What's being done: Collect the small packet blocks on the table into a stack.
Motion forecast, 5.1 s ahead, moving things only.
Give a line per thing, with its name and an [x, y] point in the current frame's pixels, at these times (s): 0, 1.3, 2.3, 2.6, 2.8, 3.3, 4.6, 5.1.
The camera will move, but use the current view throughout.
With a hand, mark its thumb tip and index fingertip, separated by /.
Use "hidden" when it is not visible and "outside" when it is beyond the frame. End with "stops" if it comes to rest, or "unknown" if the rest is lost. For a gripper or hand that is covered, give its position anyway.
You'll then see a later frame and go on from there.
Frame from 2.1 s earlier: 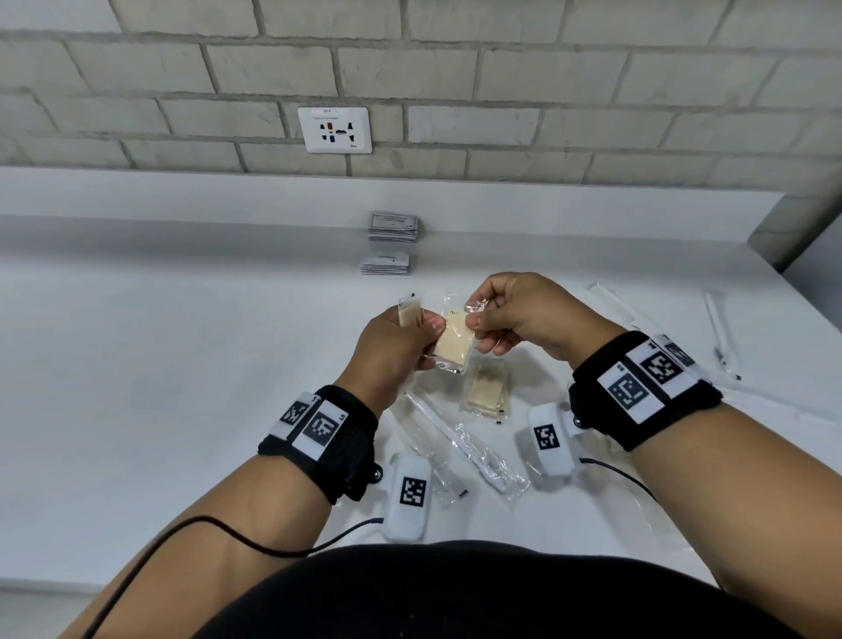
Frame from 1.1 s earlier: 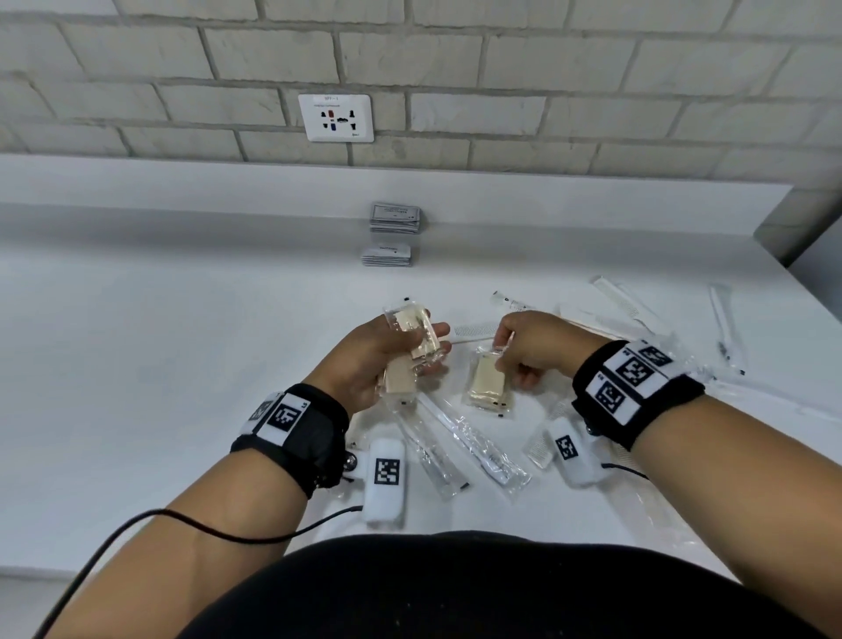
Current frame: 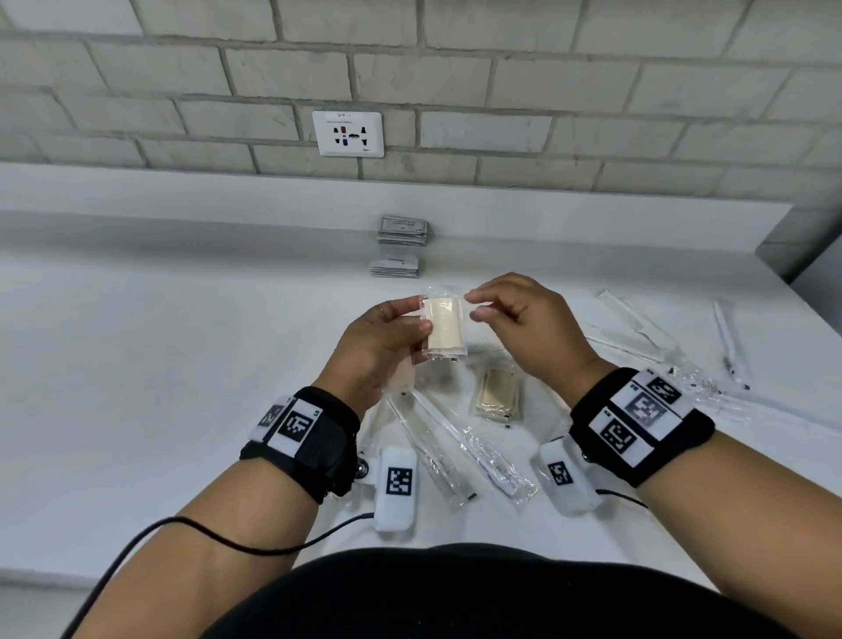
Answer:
wrapped cream soap packet: [443, 324] [453, 317] [452, 343] [447, 346] [463, 343] [410, 346] [455, 344] [497, 375]
left hand: [428, 328]/[427, 306] [432, 325]/[429, 321] [440, 323]/[444, 323] [434, 319]/[439, 324] [438, 320]/[447, 320] [382, 282]/[417, 277] [445, 322]/[445, 328] [485, 359]/[468, 373]
right hand: [480, 309]/[467, 296] [456, 312]/[460, 316] [463, 314]/[460, 307] [475, 344]/[457, 316] [472, 326]/[467, 313] [444, 330]/[453, 336] [461, 319]/[461, 312] [500, 366]/[500, 348]

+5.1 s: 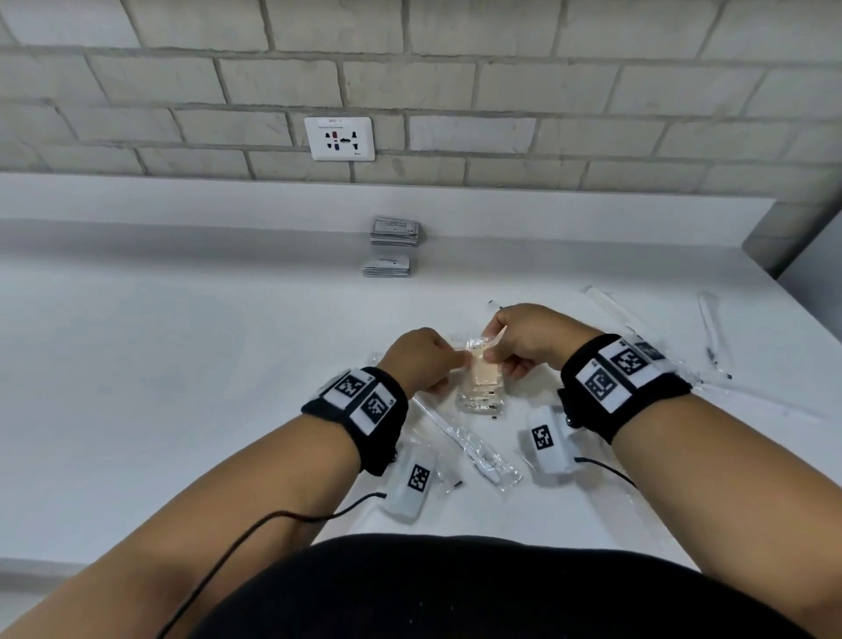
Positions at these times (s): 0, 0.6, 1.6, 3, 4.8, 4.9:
stack of cream soap packets: [483, 389] [481, 377] [480, 358] [471, 372] [454, 226] [454, 226]
left hand: [471, 352]/[455, 367] [467, 372]/[466, 384] [457, 382]/[457, 328] [459, 397]/[457, 357] [445, 238]/[446, 238] [440, 242]/[440, 224]
right hand: [486, 359]/[486, 341] [475, 388]/[483, 382] [486, 393]/[492, 321] [479, 382]/[476, 355] [462, 228]/[461, 232] [461, 230]/[458, 227]

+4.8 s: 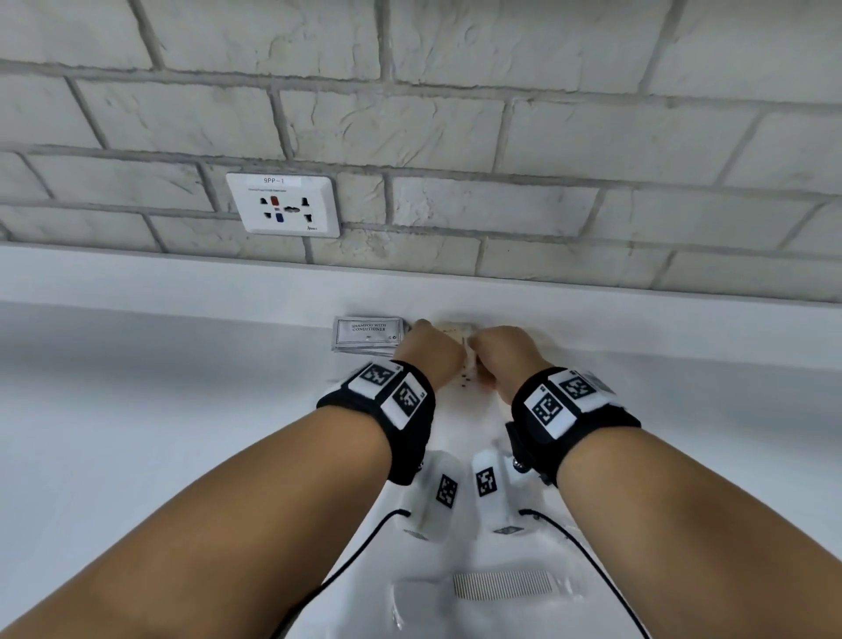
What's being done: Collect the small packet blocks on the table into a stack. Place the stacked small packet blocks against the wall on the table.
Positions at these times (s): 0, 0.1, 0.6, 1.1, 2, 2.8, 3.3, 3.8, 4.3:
left hand: [444, 361]/[446, 353] [437, 364]/[438, 328] [451, 374]/[450, 342] [457, 381]/[446, 334] [460, 367]/[447, 316] [335, 355]/[331, 312] [337, 344]/[338, 322] [322, 336]/[310, 298] [333, 561]/[323, 518]
right hand: [471, 342]/[470, 341] [469, 348]/[465, 335] [467, 371]/[475, 351] [472, 369]/[481, 337] [463, 373]/[468, 359] [422, 331]/[418, 318] [390, 331]/[391, 324] [411, 320]/[411, 301] [514, 615]/[510, 566]

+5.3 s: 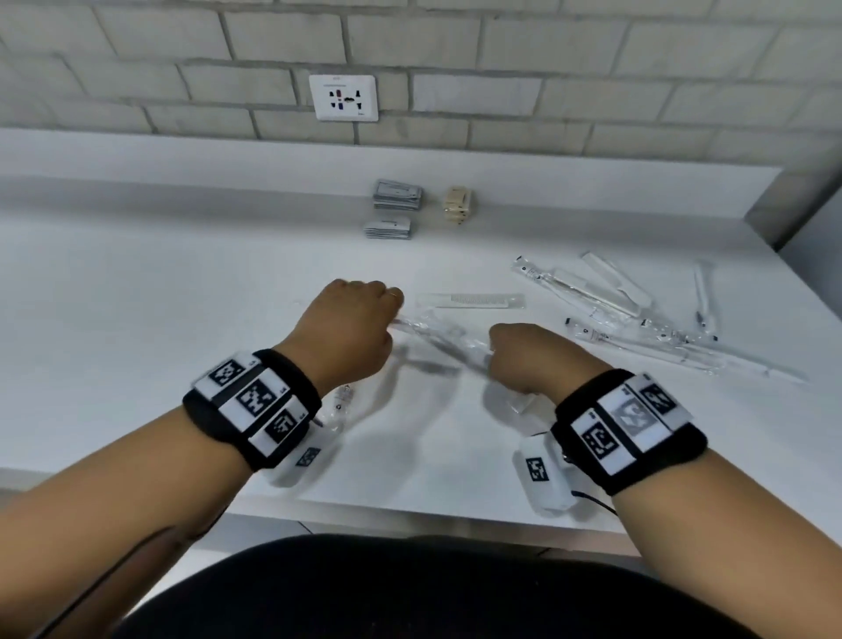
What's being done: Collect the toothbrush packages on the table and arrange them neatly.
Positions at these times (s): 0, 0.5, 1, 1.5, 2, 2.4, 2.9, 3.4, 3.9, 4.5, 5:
wrapped white toothbrush: [337, 406] [385, 337] [555, 276] [593, 323] [589, 260] [574, 247] [538, 282] [519, 255] [524, 252] [511, 246] [512, 249]
wrapped white toothbrush: [563, 290] [563, 290] [563, 290] [605, 323] [595, 259] [583, 244] [546, 274] [538, 252] [538, 252] [551, 246] [541, 254]
wrapped white toothbrush: [454, 343] [608, 341] [651, 349] [737, 341] [769, 265] [712, 224] [672, 237] [629, 172] stops
wrapped white toothbrush: [447, 347] [601, 347] [640, 354] [722, 349] [749, 273] [695, 233] [652, 251] [624, 175] stops
wrapped white toothbrush: [634, 347] [634, 347] [634, 347] [690, 348] [713, 282] [668, 244] [621, 274] [615, 221] stops
wrapped white toothbrush: [743, 362] [743, 362] [743, 362] [696, 337] [718, 274] [675, 240] [626, 270] [620, 241] [624, 233] [628, 224] [628, 224]
wrapped white toothbrush: [704, 299] [704, 299] [704, 299] [704, 299] [726, 267] [683, 235] [632, 263] [635, 235] [651, 202] stops
left hand: [376, 330]/[384, 317] [382, 359]/[358, 363] [544, 296]/[536, 280] [581, 322]/[575, 316] [579, 276]/[567, 267] [578, 270]/[556, 269] [569, 292]/[560, 302] [497, 236]/[495, 230] [537, 254]/[514, 230] [493, 252]/[496, 239] [503, 250]/[498, 239]
right hand: [498, 353]/[495, 355] [635, 364]/[633, 371] [681, 373]/[667, 372] [748, 379]/[740, 365] [711, 306]/[743, 308] [680, 265]/[675, 267] [626, 310]/[624, 308] [605, 219]/[599, 216] [580, 240]/[564, 245] [559, 255]/[545, 251] [566, 218]/[561, 224]

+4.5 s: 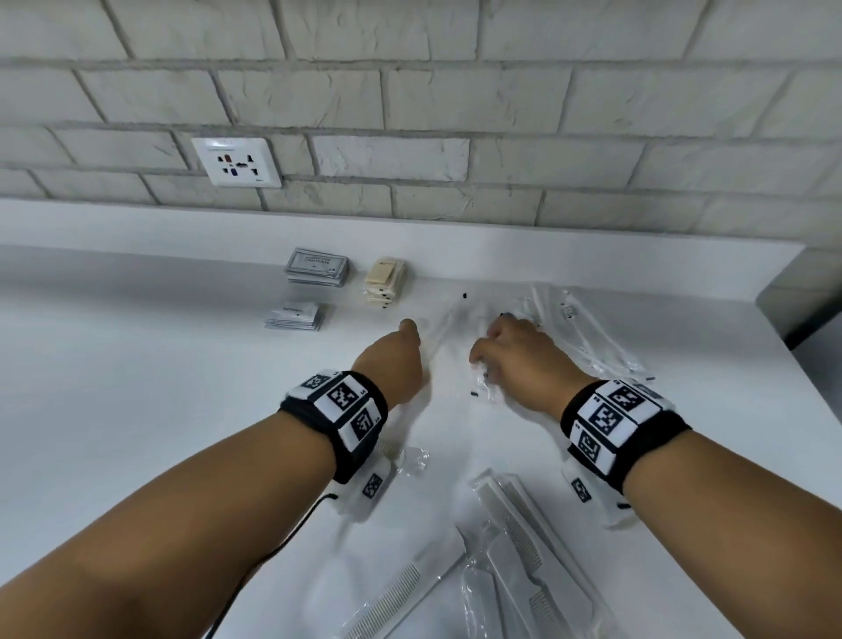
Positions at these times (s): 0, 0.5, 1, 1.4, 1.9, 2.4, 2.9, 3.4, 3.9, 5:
wrapped white toothbrush: [429, 353] [430, 357] [431, 337] [421, 314] [432, 306] stops
wrapped white toothbrush: [482, 353] [467, 364] [451, 343] [432, 314] [448, 308] stops
wrapped white toothbrush: [508, 345] [508, 345] [508, 345] [508, 345] [508, 345] [508, 345] [458, 316] [462, 313] [469, 316] [469, 316]
wrapped white toothbrush: [522, 325] [522, 325] [522, 325] [522, 325] [522, 325] [522, 325] [522, 325] [522, 325] [538, 340] [489, 318]
left hand: [401, 364]/[411, 342] [415, 362]/[417, 340] [427, 389]/[430, 337] [416, 356]/[419, 312] [421, 357]/[424, 311] [443, 359]/[443, 308] [431, 356]/[425, 309] [440, 355]/[435, 307] [468, 368]/[473, 325] [442, 357]/[440, 320]
right hand: [491, 367]/[475, 359] [503, 316]/[501, 318] [453, 394]/[447, 344] [441, 358]/[433, 317] [458, 340]/[457, 303] [581, 339]/[585, 348] [476, 337]/[468, 331] [475, 332]/[468, 315] [524, 361]/[553, 376] [528, 323]/[511, 304]

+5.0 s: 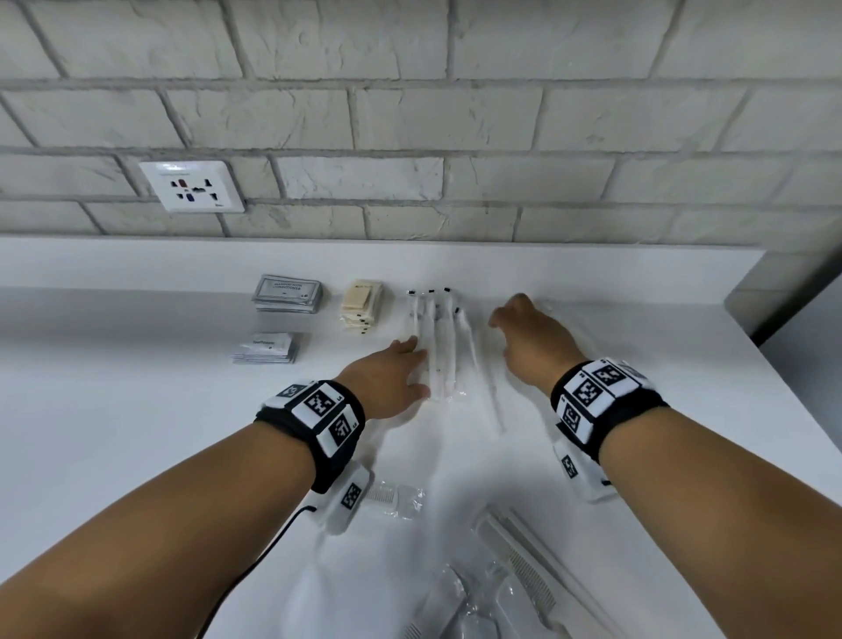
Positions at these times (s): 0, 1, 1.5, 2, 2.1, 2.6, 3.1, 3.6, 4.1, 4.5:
wrapped white toothbrush: hidden hidden [533, 300] [510, 396] [510, 395] [490, 345] [496, 348] stops
wrapped white toothbrush: [572, 355] [572, 355] [572, 355] [572, 355] [572, 355] [572, 355] [590, 375] [523, 370] [511, 346] [513, 346]
left hand: [429, 384]/[424, 344] [436, 379]/[438, 334] [461, 395]/[462, 348] stops
right hand: [514, 342]/[495, 323] [529, 339]/[524, 327] [530, 336]/[545, 328] [540, 356]/[520, 344] [503, 392]/[494, 362] [492, 362]/[487, 323] [603, 386]/[608, 392] [541, 362]/[541, 354] [522, 347]/[511, 337] [607, 368]/[611, 362]

